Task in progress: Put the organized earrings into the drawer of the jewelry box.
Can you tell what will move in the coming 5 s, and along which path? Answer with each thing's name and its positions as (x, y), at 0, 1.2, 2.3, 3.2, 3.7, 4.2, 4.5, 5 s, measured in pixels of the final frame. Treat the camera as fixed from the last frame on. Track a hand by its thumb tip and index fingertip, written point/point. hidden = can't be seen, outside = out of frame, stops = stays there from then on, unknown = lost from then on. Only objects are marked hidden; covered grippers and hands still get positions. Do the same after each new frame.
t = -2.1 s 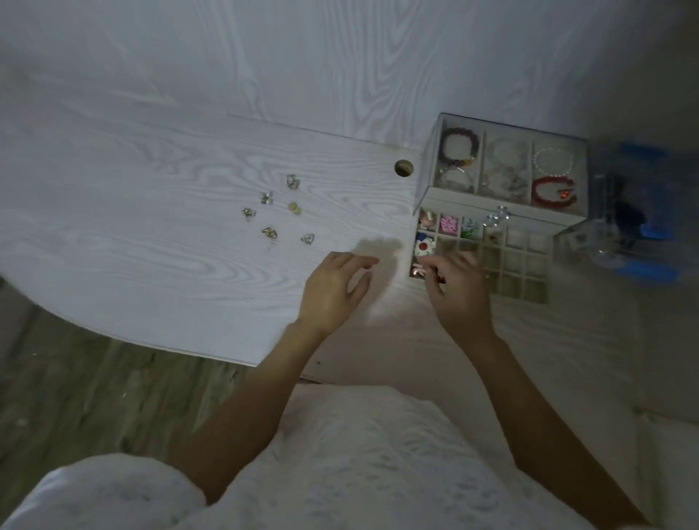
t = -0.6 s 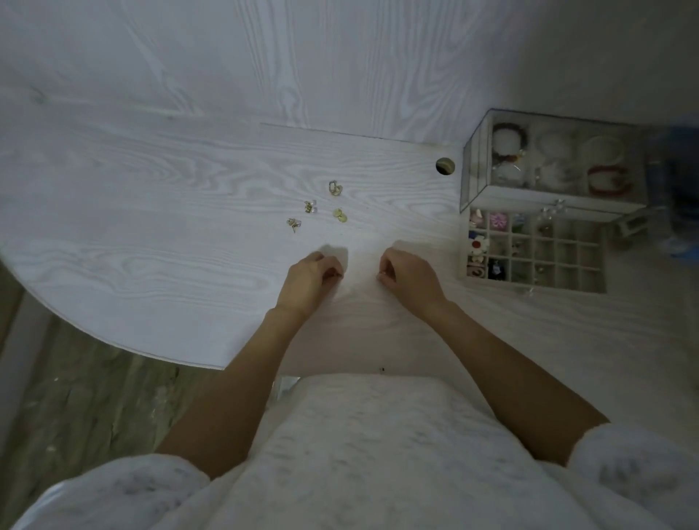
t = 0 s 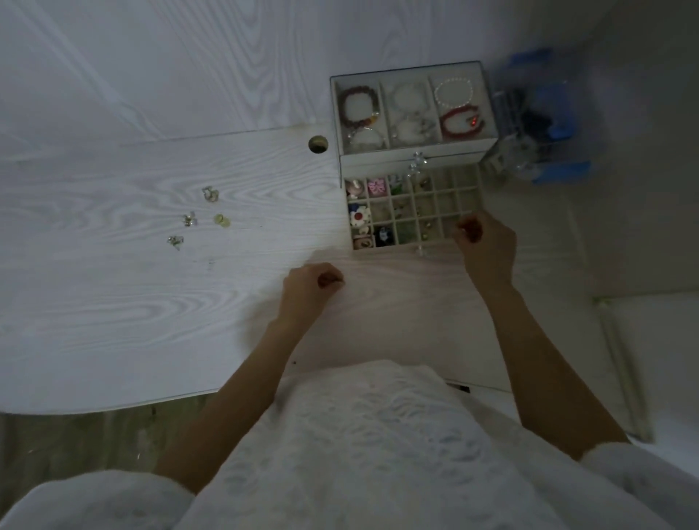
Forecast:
round yellow earrings: (222, 221) (222, 221) hidden (282, 254) (279, 256) (302, 271) (316, 281) (374, 262)
left hand: (339, 282)/(341, 278) (456, 200)/(456, 192) (183, 240)/(177, 231) (231, 264)/(233, 259) (231, 265)/(235, 260) (308, 275)/(306, 271) (292, 279)/(292, 276) (287, 284)/(288, 282)
right hand: (456, 230)/(459, 226) (471, 235)/(471, 232) (225, 222)/(215, 216) (282, 258)/(279, 257) (283, 256)/(277, 254) (355, 276)/(353, 275) (315, 289)/(314, 274) (337, 279)/(333, 284)

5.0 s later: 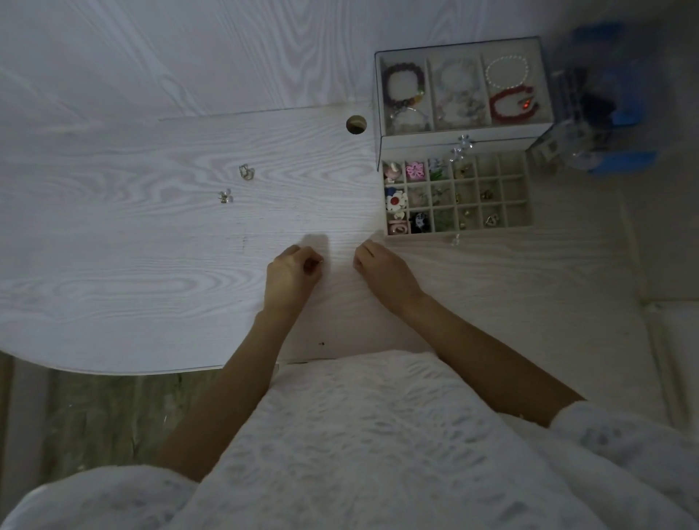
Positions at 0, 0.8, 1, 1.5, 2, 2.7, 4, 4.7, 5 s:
round yellow earrings: (409, 248) (519, 219) (524, 212) (517, 217) stops
small silver bow-like earrings: (226, 197) (226, 197) (226, 197) (226, 197) (226, 197) (226, 197) (286, 231) (355, 245) (355, 244)
gold hoop earrings: (247, 172) (247, 172) (247, 172) (247, 172) (247, 172) (247, 172) hidden hidden (510, 166)
left hand: (317, 267)/(318, 264) (362, 260)/(363, 257) (375, 260)/(381, 256) (512, 188)/(513, 186) (509, 187)/(516, 181) (229, 231)/(208, 212) (288, 233)/(292, 229) (352, 247)/(357, 240) (353, 247)/(359, 240)
right hand: (367, 264)/(363, 269) (501, 214)/(508, 199) (506, 213)/(509, 199) (521, 224)/(521, 214) (522, 226)/(527, 214) (291, 208)/(278, 187) (343, 249)/(342, 250) (518, 178)/(513, 180) (518, 166)/(512, 164)

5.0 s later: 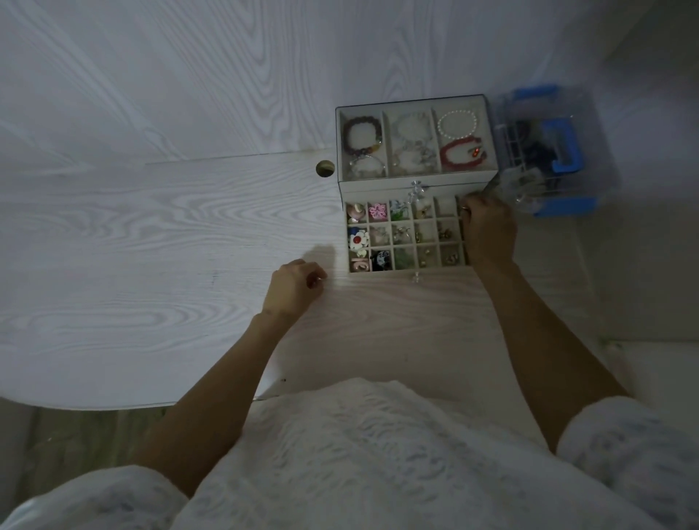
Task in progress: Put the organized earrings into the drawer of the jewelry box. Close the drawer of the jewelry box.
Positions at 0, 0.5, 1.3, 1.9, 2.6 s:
small silver bow-like earrings: (319, 281) (401, 231) (429, 217) (448, 208) hidden
jewelry box drawer with compartments: (414, 233) (414, 233) (414, 233) (415, 233) (412, 201)
left hand: (317, 284)/(323, 277) (395, 233)/(403, 230) (437, 221)/(438, 217) (370, 283)/(343, 249) (363, 223)/(342, 194)
right hand: (472, 208)/(467, 206) (477, 215)/(469, 209) (489, 261)/(489, 248) (479, 265)/(492, 254) (451, 236)/(446, 225)

